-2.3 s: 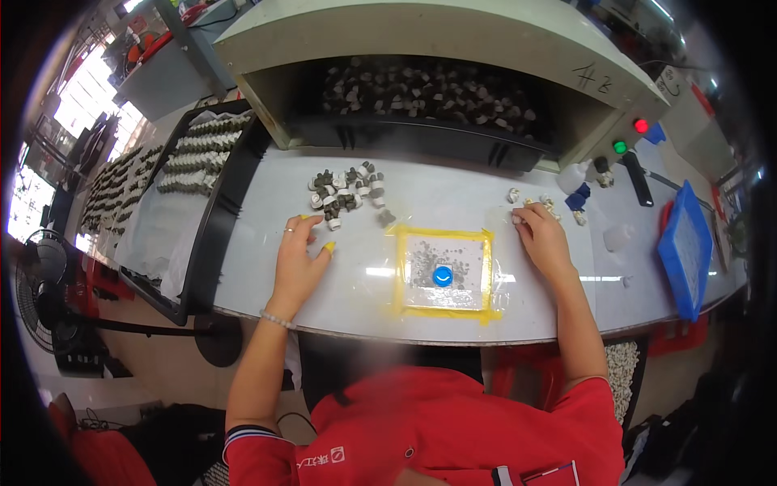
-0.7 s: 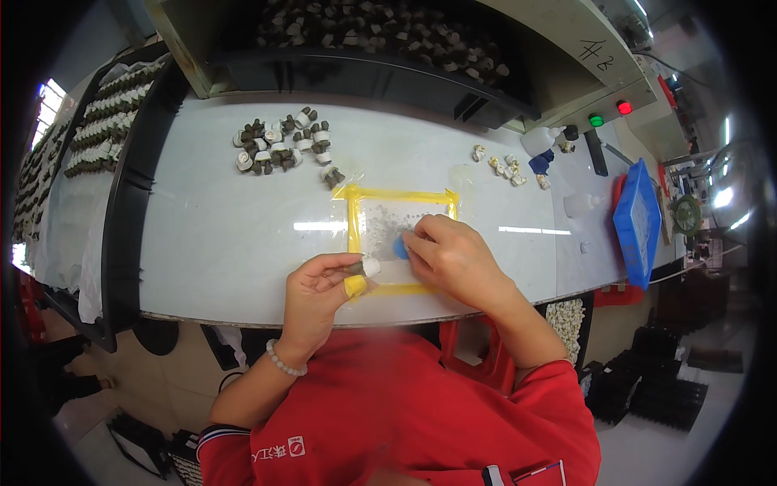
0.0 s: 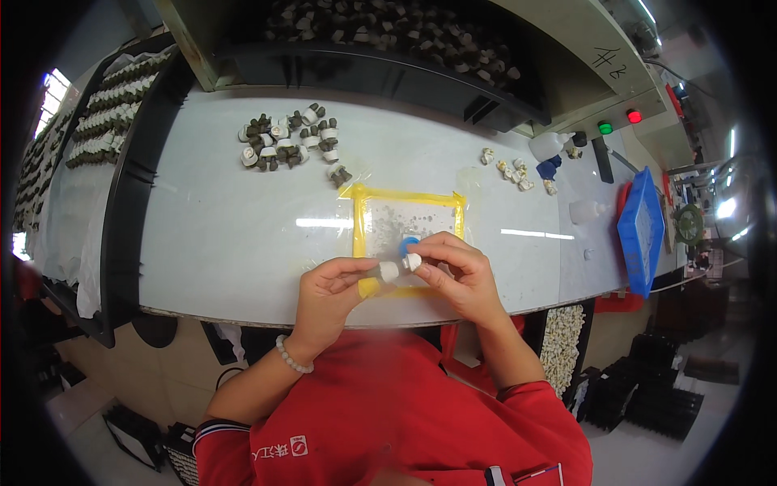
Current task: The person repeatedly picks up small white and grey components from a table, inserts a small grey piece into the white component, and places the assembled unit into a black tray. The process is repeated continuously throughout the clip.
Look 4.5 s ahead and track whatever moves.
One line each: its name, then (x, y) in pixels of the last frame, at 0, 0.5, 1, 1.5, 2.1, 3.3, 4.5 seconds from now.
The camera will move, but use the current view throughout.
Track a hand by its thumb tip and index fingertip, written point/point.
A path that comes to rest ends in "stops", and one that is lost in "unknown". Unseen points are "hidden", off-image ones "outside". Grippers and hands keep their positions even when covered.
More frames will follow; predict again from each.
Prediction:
grey and white figurine legs: (384, 272) (384, 279) (357, 276) (312, 266) (252, 251) stops
white and gold figurine torso: (413, 261) (400, 275) (370, 272) (324, 257) (265, 237) stops
grey and white figurine legs: (340, 176) (340, 176) (340, 176) (340, 176) (343, 205) (377, 280) hidden
white and gold figurine torso: (486, 156) (486, 156) (486, 156) (479, 165) (414, 248) (400, 274) (282, 264)
left hand: (371, 282)/(373, 261) (369, 285)/(374, 268) (339, 286)/(344, 271) (303, 234)/(299, 193) (341, 211)/(337, 190) (371, 292)/(373, 265) (284, 227)/(282, 195)
right hand: (417, 269)/(408, 248) (410, 282)/(399, 261) (440, 249)/(432, 234) (482, 175)/(480, 161) (428, 255)/(420, 243) (409, 282)/(397, 260) (525, 198)/(526, 189)

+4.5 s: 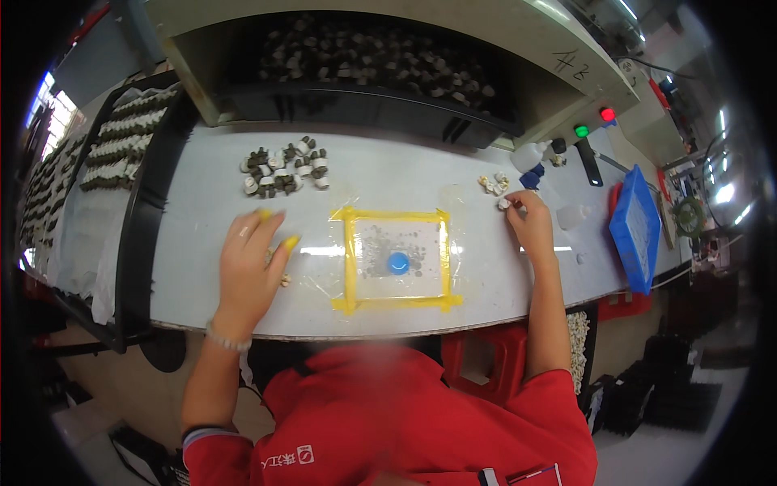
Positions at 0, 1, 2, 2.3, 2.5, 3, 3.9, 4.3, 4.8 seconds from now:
grey and white figurine legs: (321, 180) (347, 287) (380, 289) (383, 295) (378, 298) (286, 293) stops
white and gold figurine torso: (504, 203) (406, 262) (400, 281) (394, 292) (390, 294) (296, 278) (293, 274) stops
grey and white figurine legs: hidden hidden hidden hidden hidden hidden (313, 228) (352, 294) (358, 293)
white and gold figurine torso: (532, 195) (532, 195) (532, 195) (532, 195) (532, 195) (537, 197) (439, 262) (404, 262) (403, 270)
left hand: (282, 247)/(279, 219) (340, 287)/(345, 266) (370, 299)/(371, 278) (371, 303)/(374, 287) (370, 306)/(375, 292) (281, 307)/(277, 285) (311, 249)/(320, 223) (355, 307)/(351, 276) (359, 308)/(359, 280)
right hand: (510, 208)/(511, 199) (416, 270)/(410, 257) (407, 290)/(401, 271) (402, 300)/(394, 282) (400, 305)/(392, 287) (535, 203)/(538, 193) (441, 273)/(439, 254) (410, 270)/(404, 252) (412, 272)/(404, 257)

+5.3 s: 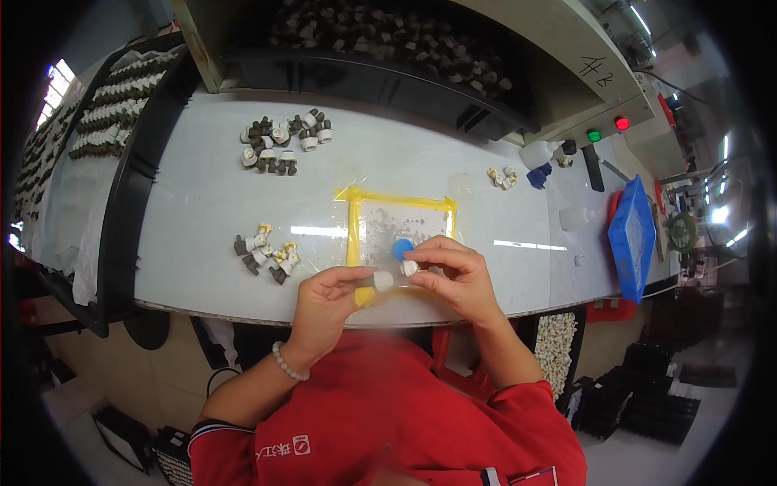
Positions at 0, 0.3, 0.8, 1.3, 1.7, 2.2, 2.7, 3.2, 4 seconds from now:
grey and white figurine legs: (378, 282) (380, 284) (351, 306) (293, 283) (288, 284) (287, 287) (287, 287) (287, 287) hidden
white and gold figurine torso: (409, 267) (397, 282) (365, 304) hidden hidden hidden hidden hidden hidden
left hand: (368, 291)/(371, 268) (369, 295)/(375, 276) (338, 319)/(338, 292) (255, 270)/(250, 235) (250, 265)/(248, 237) (243, 243)/(246, 226) (240, 242)/(242, 229) (227, 235)/(249, 230) (267, 260)/(272, 225)
right hand: (411, 280)/(406, 256) (403, 292)/(395, 269) (380, 307)/(370, 291) (322, 280)/(307, 268) (319, 283)/(296, 258) (294, 249)/(291, 233) (281, 248)/(261, 234) (280, 244)/(250, 234) (319, 281)/(306, 263)

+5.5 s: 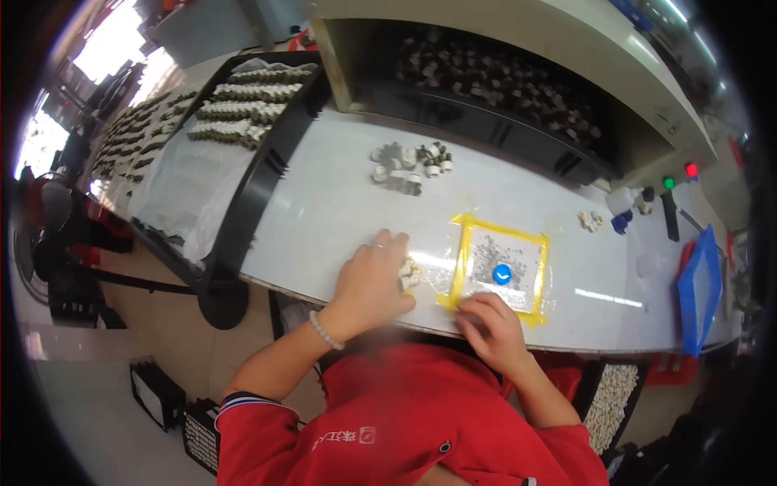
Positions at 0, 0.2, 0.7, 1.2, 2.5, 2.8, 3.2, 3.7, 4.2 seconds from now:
bunch of assembled figurines: (408, 273) (405, 274) (254, 168) (245, 154) (238, 162) stops
grey and white figurine legs: hidden hidden hidden hidden hidden hidden hidden (435, 274) (469, 287)
white and gold figurine torso: hidden hidden hidden hidden (588, 226) (597, 245) (542, 282) (503, 274) (504, 273)
left hand: (403, 294)/(401, 242) (403, 293)/(400, 241) (271, 197)/(245, 143) (251, 166)/(238, 152) (382, 231)/(388, 217) (396, 254)/(405, 245) (393, 249)/(405, 231) (434, 281)/(434, 262) (459, 294)/(463, 274)
right hand: (463, 322)/(465, 308) (479, 329)/(479, 319) (483, 325)/(483, 315) (481, 323)/(482, 313) (595, 237)/(594, 224) (588, 251)/(593, 239) (547, 293)/(549, 281) (510, 285)/(507, 270) (510, 285)/(508, 271)

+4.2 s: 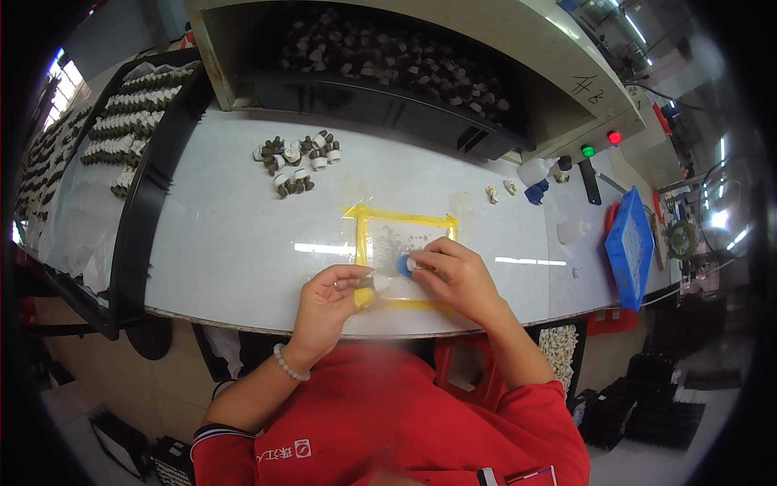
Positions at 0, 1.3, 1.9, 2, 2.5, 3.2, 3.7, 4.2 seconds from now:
grey and white figurine legs: (375, 283) (320, 279) (69, 163) (78, 155) hidden hidden hidden hidden
white and gold figurine torso: (413, 262) (342, 271) (75, 154) (85, 149) (92, 146) hidden hidden hidden
grey and white figurine legs: hidden hidden hidden hidden hidden hidden (283, 187) (301, 229)
white and gold figurine torso: (492, 194) (492, 193) (482, 235) (483, 240) (486, 243) (475, 231) (460, 243) (437, 273)
grey and white figurine legs: hidden hidden hidden hidden hidden hidden (301, 181) (316, 232)
left hand: (366, 292)/(368, 270) (321, 291)/(313, 266) (73, 164)/(70, 155) (80, 160)/(78, 150) (85, 152)/(88, 147) (75, 155)/(77, 133) (281, 220)/(276, 186) (294, 243)/(306, 214)
right hand: (421, 274)/(416, 260) (484, 209)/(486, 197) (480, 248)/(485, 225) (480, 255)/(485, 231) (487, 256)/(488, 235) (480, 247)/(481, 230) (462, 250)/(465, 237) (446, 283)/(442, 266)

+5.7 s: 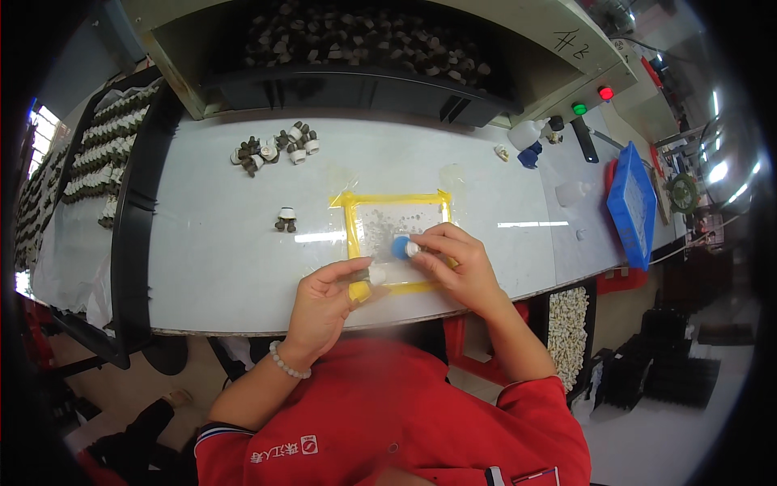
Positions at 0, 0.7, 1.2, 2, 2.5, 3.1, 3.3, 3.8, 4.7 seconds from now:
grey and white figurine legs: (370, 276) (382, 286) (318, 276) (285, 274) (263, 273) stops
white and gold figurine torso: (412, 248) (395, 284) (331, 269) (295, 260) (272, 254) stops
grey and white figurine legs: (285, 220) (285, 220) (285, 220) (289, 221) (332, 263) (365, 274) (372, 278) (376, 283) (292, 289)
white and gold figurine torso: (501, 153) (501, 153) (501, 153) (418, 243) (416, 245) (414, 248) (405, 264) (390, 281) (300, 272)
left hand: (363, 284)/(368, 261) (370, 291)/(375, 273) (311, 292)/(309, 273) (287, 235)/(290, 207) (341, 273)/(343, 243) (359, 283)/(364, 260) (363, 283)/(368, 263) (365, 289)/(370, 272) (286, 301)/(284, 284)
right hand: (419, 258)/(413, 240) (406, 288)/(394, 269) (470, 205)/(467, 197) (425, 250)/(419, 235) (418, 256)/(414, 247) (420, 256)/(412, 237) (410, 271)/(401, 253) (400, 287)/(388, 269) (570, 194)/(588, 193)

